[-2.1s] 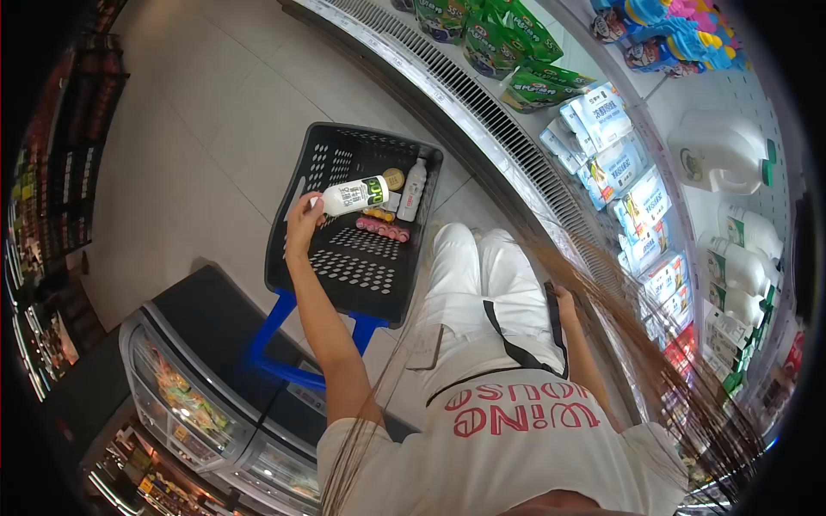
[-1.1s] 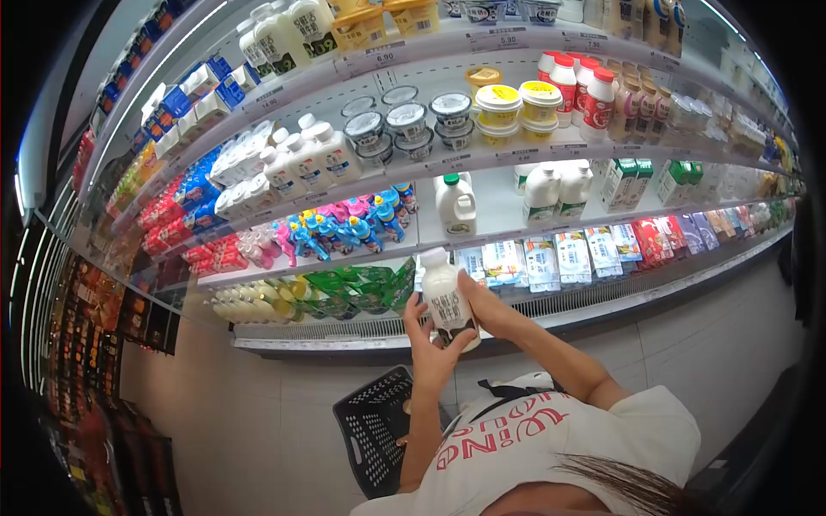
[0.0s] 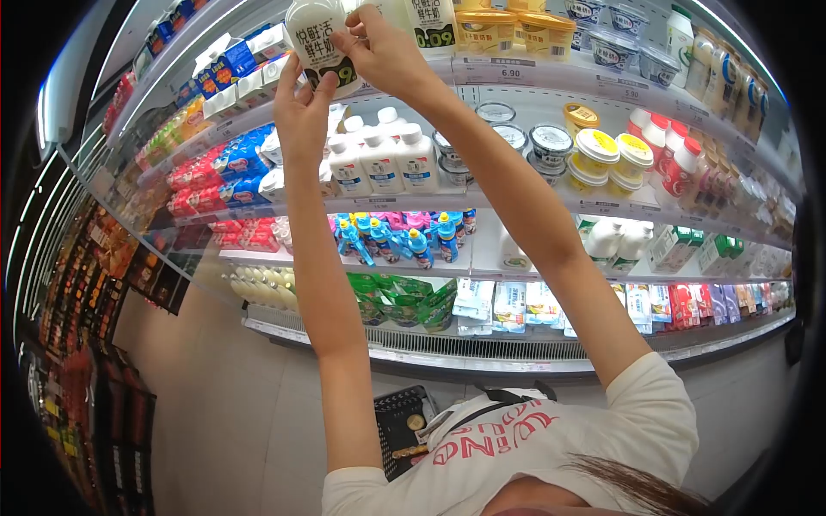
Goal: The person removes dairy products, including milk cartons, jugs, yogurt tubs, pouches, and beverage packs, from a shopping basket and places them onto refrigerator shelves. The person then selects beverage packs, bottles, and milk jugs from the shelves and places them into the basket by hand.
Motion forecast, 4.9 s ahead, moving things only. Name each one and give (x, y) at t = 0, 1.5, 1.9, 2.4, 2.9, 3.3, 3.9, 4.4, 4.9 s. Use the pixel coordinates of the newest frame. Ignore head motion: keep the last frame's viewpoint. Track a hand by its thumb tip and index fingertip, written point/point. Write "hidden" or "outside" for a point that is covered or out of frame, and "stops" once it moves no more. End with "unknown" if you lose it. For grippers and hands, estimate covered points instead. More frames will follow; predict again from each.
white milk bottle with green-black label: (323, 41) hidden hidden hidden hidden (338, 29) stops
blue and white LOOK carton: (418, 434) (418, 434) (418, 434) (419, 431) (396, 416) (458, 358) (260, 125) (234, 49) (235, 53)
left hand: (334, 72)/(304, 49) (393, 439)/(387, 445) (427, 442)/(417, 445) (428, 433)/(416, 435) (388, 427)/(377, 411) (454, 368)/(423, 359) (257, 154)/(245, 139) (227, 63)/(222, 57) (235, 64)/(234, 68)
right hand: (336, 39)/(346, 29) (523, 390)/(522, 386) (466, 419)/(464, 419) (467, 409)/(465, 409) (439, 399)/(435, 389) (468, 361)/(464, 336) (285, 140)/(298, 87) (239, 51)/(258, 36) (244, 54)/(262, 47)

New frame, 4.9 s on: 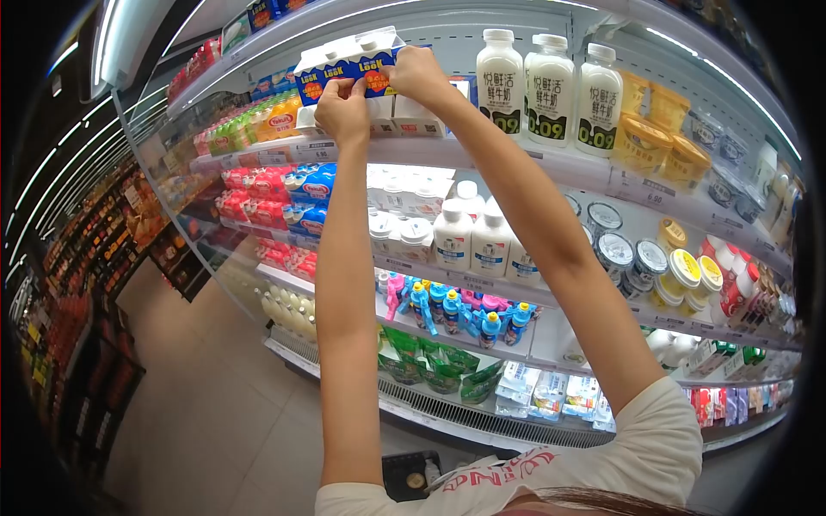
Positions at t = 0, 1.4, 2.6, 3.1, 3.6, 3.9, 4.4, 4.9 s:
blue and white LOOK carton: (379, 64) hidden hidden (635, 125) (635, 125) (635, 125) (635, 125) hidden
yellow yogurt tub: (416, 481) (413, 479) (518, 442) (606, 402) (733, 221) (711, 121) (699, 133) (699, 133)
left hand: (361, 77)/(357, 81) (418, 489)/(408, 475) (534, 482)/(487, 439) (603, 429)/(581, 403) (735, 254)/(711, 201) (718, 143)/(684, 99) (722, 222)/(723, 193) outside
right hand: (377, 70)/(397, 68) (489, 480)/(487, 479) (549, 448)/(528, 418) (640, 412)/(630, 379) (750, 252)/(743, 222) (738, 140)/(720, 130) (740, 228)/(746, 207) (532, 495)/(530, 491)

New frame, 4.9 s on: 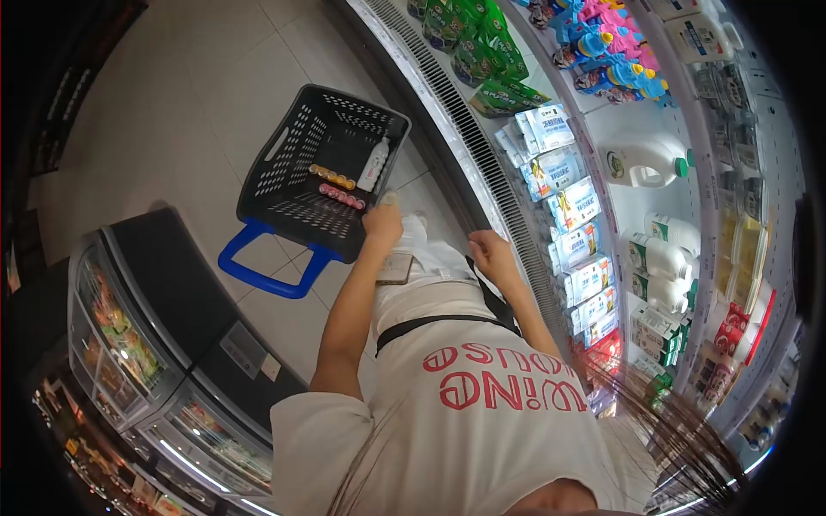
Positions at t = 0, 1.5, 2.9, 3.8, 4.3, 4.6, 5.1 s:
orange Yakult multipack: (332, 177) (332, 176) (626, 58) outside hidden hidden hidden
black shopping basket with blue handle: (325, 174) (325, 174) (323, 175) (277, 91) (255, 35) (254, 8) outside
left hand: (393, 219)/(391, 218) (342, 180)/(339, 186) (242, 267)/(227, 258) (205, 171)/(190, 165) (186, 87)/(176, 86) (187, 49)/(174, 57) unknown
right hand: (473, 244)/(474, 239) (427, 207)/(427, 205) (699, 167)/(676, 103) outside unknown

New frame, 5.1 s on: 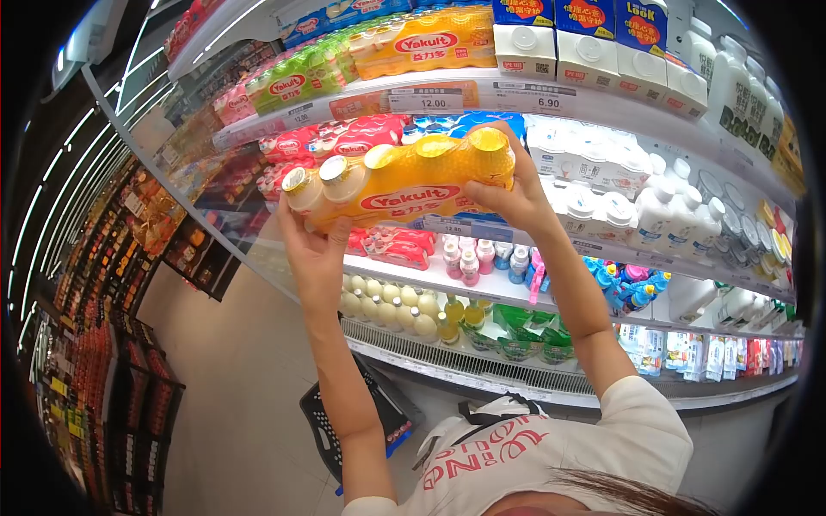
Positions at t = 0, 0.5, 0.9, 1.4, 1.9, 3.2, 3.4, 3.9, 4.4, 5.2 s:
orange Yakult multipack: (400, 183) (408, 50) (416, 51) stops
pink Yakult multipack: (404, 443) (404, 443) (404, 443) (404, 443) (404, 443) (393, 458) (386, 452) (330, 411) (339, 345) (382, 355)
black shopping basket with blue handle: (355, 419) (355, 419) (355, 419) (329, 421) (343, 436) (351, 445) (345, 452) (331, 460) stops
left hand: (348, 216)/(294, 183) (364, 71)/(324, 50) (377, 146)/(335, 121) (385, 455)/(381, 451) (359, 501)/(359, 499) (391, 453)/(391, 458) (368, 448)/(375, 453) (289, 429)/(291, 417) (281, 374)/(295, 368) (352, 330)/(389, 330)
right hand: (460, 190)/(467, 139) (454, 39)/(453, 17) (436, 75)/(437, 49) (464, 390)/(463, 389) (417, 408)/(417, 406) (385, 401)/(382, 396) (376, 405)/(369, 397) (318, 364)/(314, 374) (317, 338)/(326, 322) (395, 321)/(397, 318)

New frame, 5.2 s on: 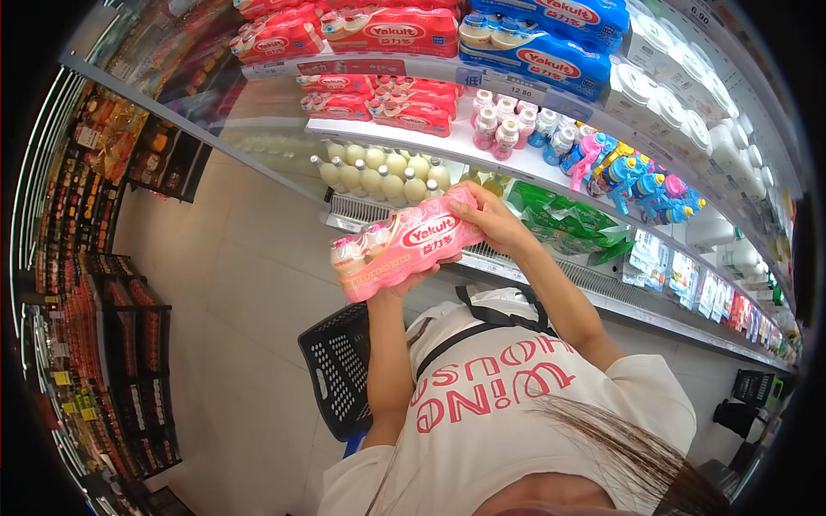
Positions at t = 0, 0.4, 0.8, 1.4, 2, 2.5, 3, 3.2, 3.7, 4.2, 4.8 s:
pink Yakult multipack: (407, 243) (452, 179) (402, 119) (261, 124) (192, 66) outside outside outside outside outside outside
left hand: (383, 216)/(436, 214) (369, 226)/(396, 204) (374, 137)/(365, 102) (231, 111)/(291, 85) (190, 78)/(147, 101) outside outside outside outside unknown
right hand: (452, 203)/(447, 198) (499, 183)/(510, 158) (452, 159)/(492, 116) (287, 37)/(297, 22) (221, 60)/(224, 25) unknown

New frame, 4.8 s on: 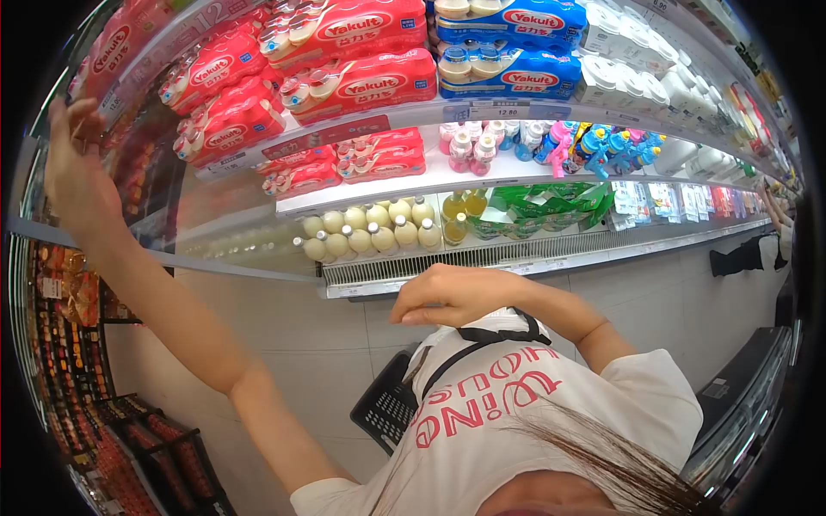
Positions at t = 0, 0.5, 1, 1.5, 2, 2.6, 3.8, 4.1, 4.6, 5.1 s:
right hand: (411, 328)/(400, 322) (752, 214)/(736, 138) unknown

